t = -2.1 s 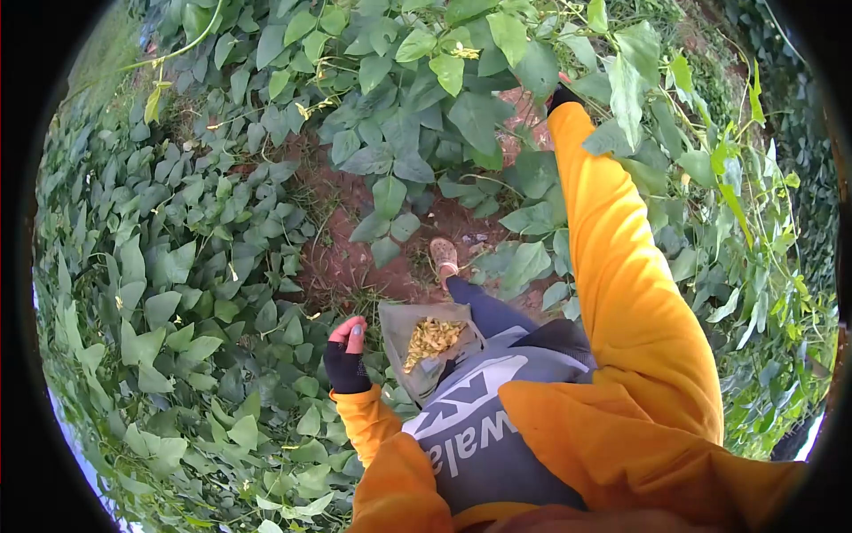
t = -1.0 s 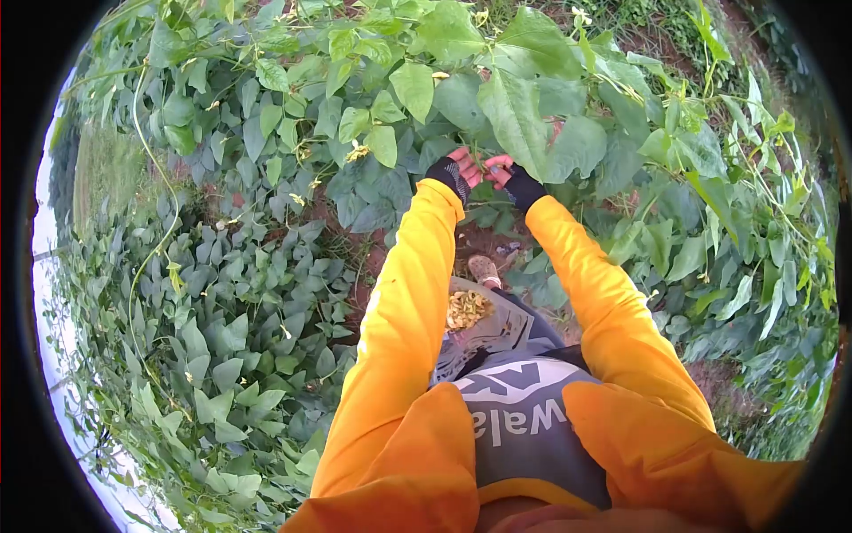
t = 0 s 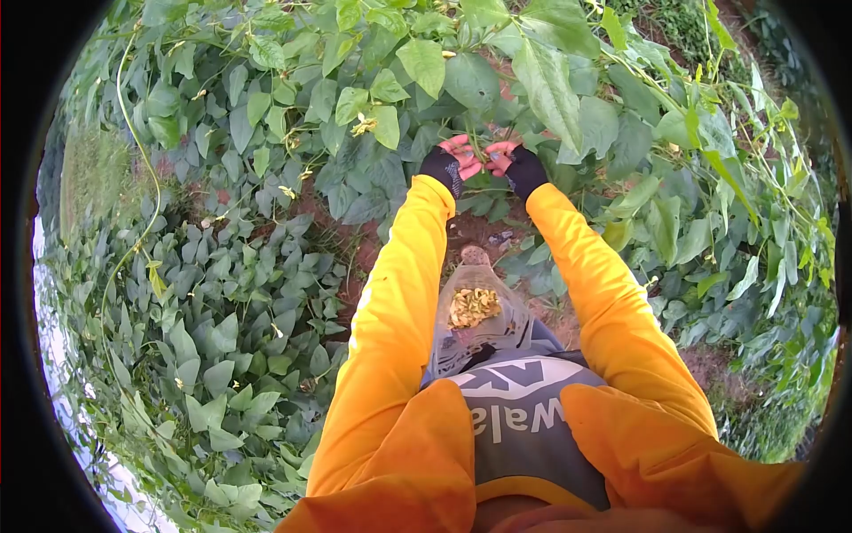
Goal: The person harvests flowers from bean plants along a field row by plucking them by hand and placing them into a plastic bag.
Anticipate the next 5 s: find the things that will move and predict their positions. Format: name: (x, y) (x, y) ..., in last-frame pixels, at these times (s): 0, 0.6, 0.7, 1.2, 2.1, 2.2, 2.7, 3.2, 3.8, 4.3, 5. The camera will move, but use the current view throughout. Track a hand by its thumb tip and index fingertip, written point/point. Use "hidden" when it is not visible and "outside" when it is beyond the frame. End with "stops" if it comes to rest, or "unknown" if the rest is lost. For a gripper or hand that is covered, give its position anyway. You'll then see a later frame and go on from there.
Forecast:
thin green bean stem: (481, 157) (485, 159) (486, 159) (495, 155) (530, 167) (533, 171) (516, 202) (506, 213) (485, 188) (485, 183) (485, 179)
left hand: (470, 153)/(465, 137) (475, 154)/(470, 147) (477, 154)/(470, 147) (490, 161)/(483, 152) (470, 156)/(459, 144) (454, 167)/(441, 152) (487, 348)/(490, 317) (472, 204)/(472, 198) (487, 182)/(478, 160) (480, 181)/(478, 153) (482, 183)/(479, 152)
right hand: (494, 154)/(488, 150) (494, 152)/(488, 147) (493, 150)/(489, 147) (489, 139)/(494, 143) (513, 180)/(514, 171) (514, 185)/(516, 175) (511, 210)/(510, 203) (505, 214)/(507, 203) (498, 180)/(497, 160) (500, 169)/(497, 163) (495, 164)/(496, 158)

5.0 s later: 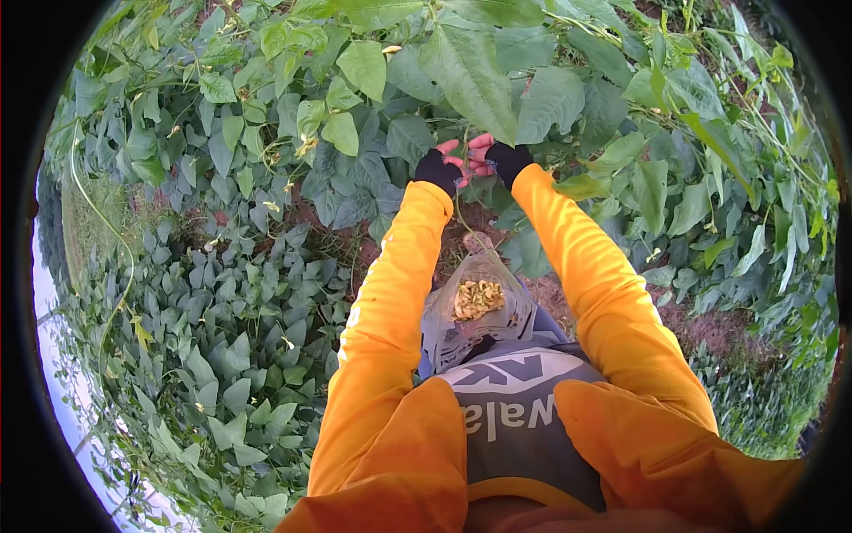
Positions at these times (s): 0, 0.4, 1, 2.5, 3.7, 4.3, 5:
clear plastic bag of flowers: (478, 305) (478, 305) (478, 305) (478, 305) (425, 301) (410, 301) (342, 280)
thin green bean stem: (465, 168) (464, 166) (464, 170) (442, 168) hidden hidden hidden
left hand: (462, 173)/(455, 141) (461, 170)/(454, 144) (465, 167)/(460, 158) (443, 146)/(420, 119) (412, 326)/(402, 317) (340, 301)/(342, 294) (223, 254)/(217, 235)
right hand: (472, 152)/(472, 145) (478, 152)/(475, 146) (469, 157)/(471, 155) (477, 317)/(477, 307) (440, 309)/(415, 308) (416, 334)/(363, 322) (288, 281)/(292, 270)

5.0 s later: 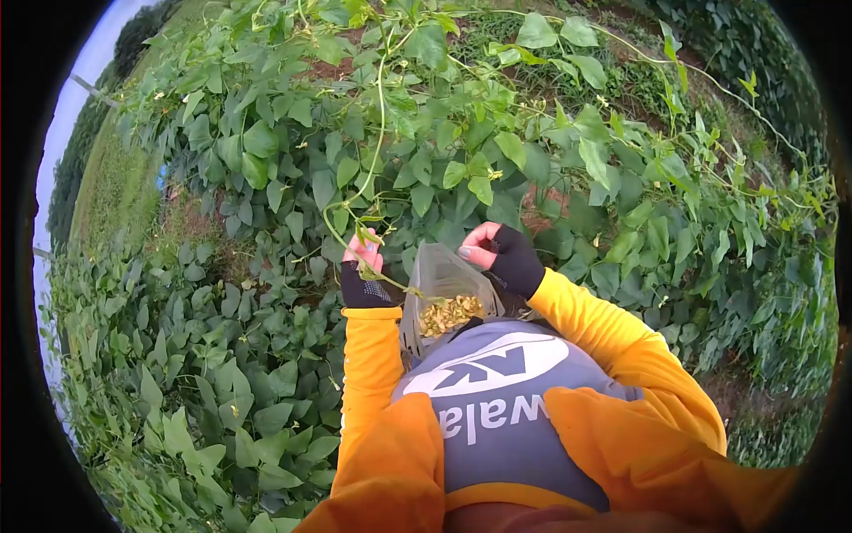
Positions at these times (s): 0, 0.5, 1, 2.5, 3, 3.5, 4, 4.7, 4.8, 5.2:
left hand: (370, 245)/(361, 231) (368, 255)/(367, 246) (350, 282)/(349, 274) (351, 247)/(353, 239) (387, 236)/(391, 232) (392, 237)/(394, 236) (357, 277)/(359, 273) (330, 261)/(330, 250) (345, 243)/(346, 229) (382, 210)/(384, 198)
right hand: (468, 254)/(467, 251) (523, 148)/(522, 139) (525, 153)/(524, 145) (398, 306)/(395, 295) (405, 298)/(406, 293) (403, 303)/(404, 297) (401, 251)/(399, 241) (394, 204)/(393, 192) (389, 203)/(393, 192) (391, 209)/(388, 200)

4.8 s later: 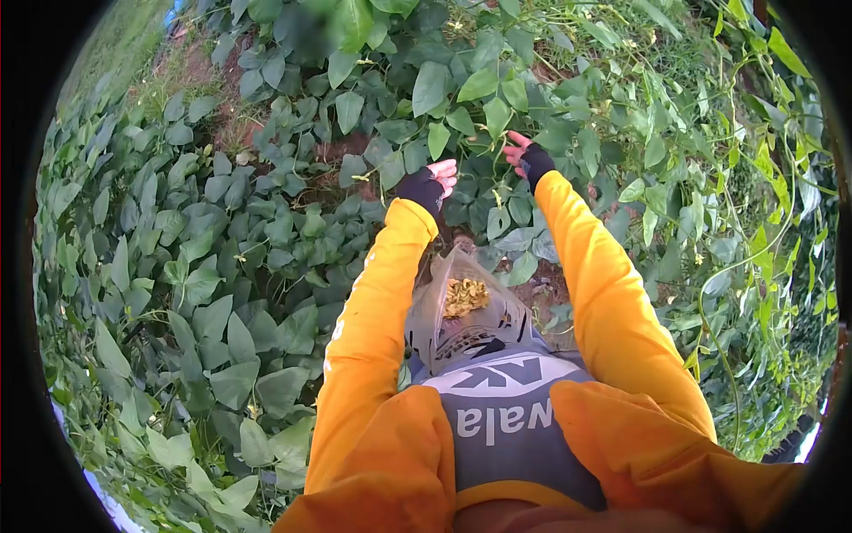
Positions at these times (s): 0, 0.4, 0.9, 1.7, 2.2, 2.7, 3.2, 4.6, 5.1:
left hand: (446, 181)/(451, 161) (493, 151)/(497, 135) (501, 153)/(504, 141) (494, 154)/(493, 150) (471, 158)/(464, 157) (475, 208)/(478, 198) (480, 289)/(480, 281) outside outside
right hand: (509, 150)/(510, 133) (511, 159)/(502, 141) (511, 153)/(499, 143) (503, 167)/(497, 146) (516, 173)/(511, 151) (551, 44)/(584, 35) (569, 36)/(569, 34) (485, 225)/(478, 203) (388, 160)/(384, 140)

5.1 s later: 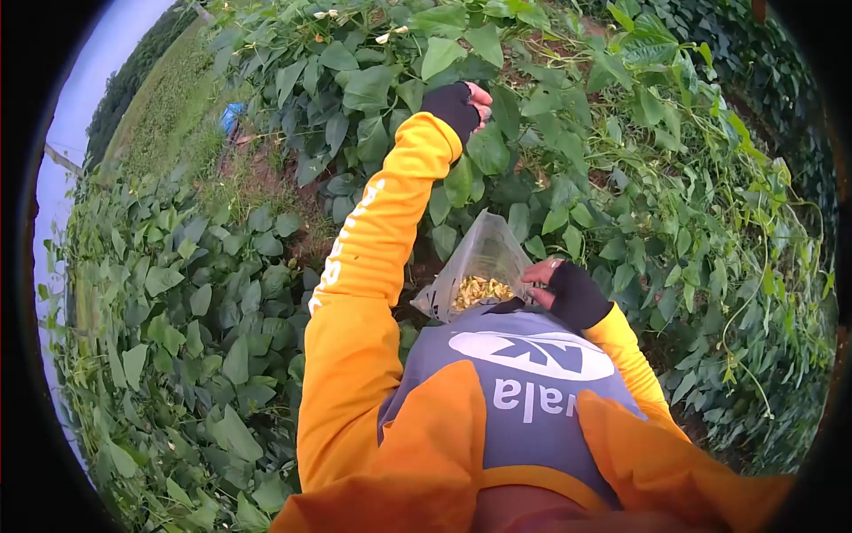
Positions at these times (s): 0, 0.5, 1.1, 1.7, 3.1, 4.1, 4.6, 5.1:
left hand: (486, 109)/(489, 101) (443, 300)/(440, 298) (336, 314)/(337, 312) (304, 308)/(301, 302) (267, 166)/(269, 162) (268, 142)/(276, 141) (282, 146)/(283, 144) (280, 139)/(280, 138)
right hand: (536, 296)/(531, 283) (490, 240)/(483, 228) (426, 233)/(421, 228) (408, 226)/(400, 218) (283, 123)/(276, 118) (333, 157)/(328, 153) (321, 159)/(316, 155) (327, 154)/(324, 150)

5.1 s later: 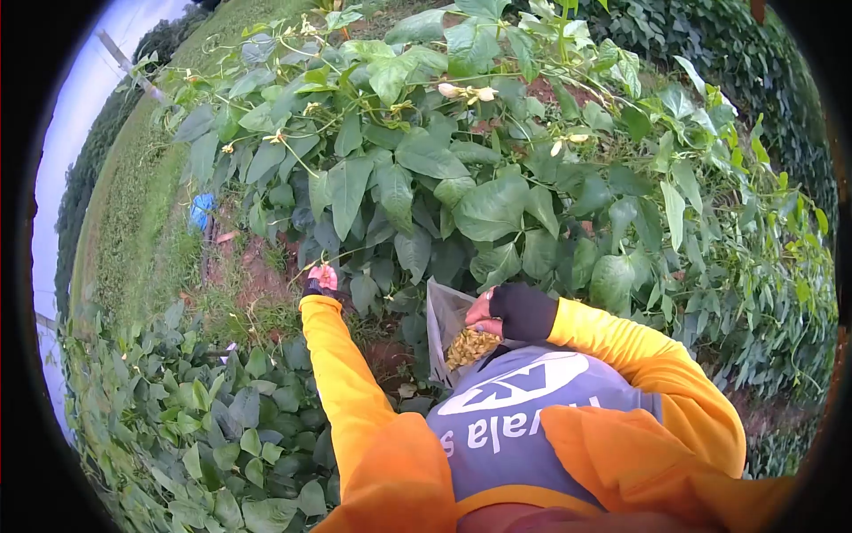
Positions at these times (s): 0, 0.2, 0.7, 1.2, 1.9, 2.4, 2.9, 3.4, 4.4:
small yellow bean flower: (319, 266) (323, 283) hidden hidden hidden hidden hidden hidden hidden
left hand: (318, 265)/(317, 263) (323, 281)/(319, 276) (447, 337)/(439, 339) (443, 355)/(442, 342) (466, 363)/(462, 347) (470, 360)/(465, 342) (418, 305)/(414, 301) (266, 342)/(271, 330) (299, 409)/(286, 407)
right hand: (484, 325)/(474, 318) (486, 312)/(476, 305) outside (513, 23)/(514, 13) (494, 29)/(488, 19) (509, 18)/(507, 13) (532, 20)/(536, 15) (449, 299)/(439, 288) (413, 292)/(400, 289)

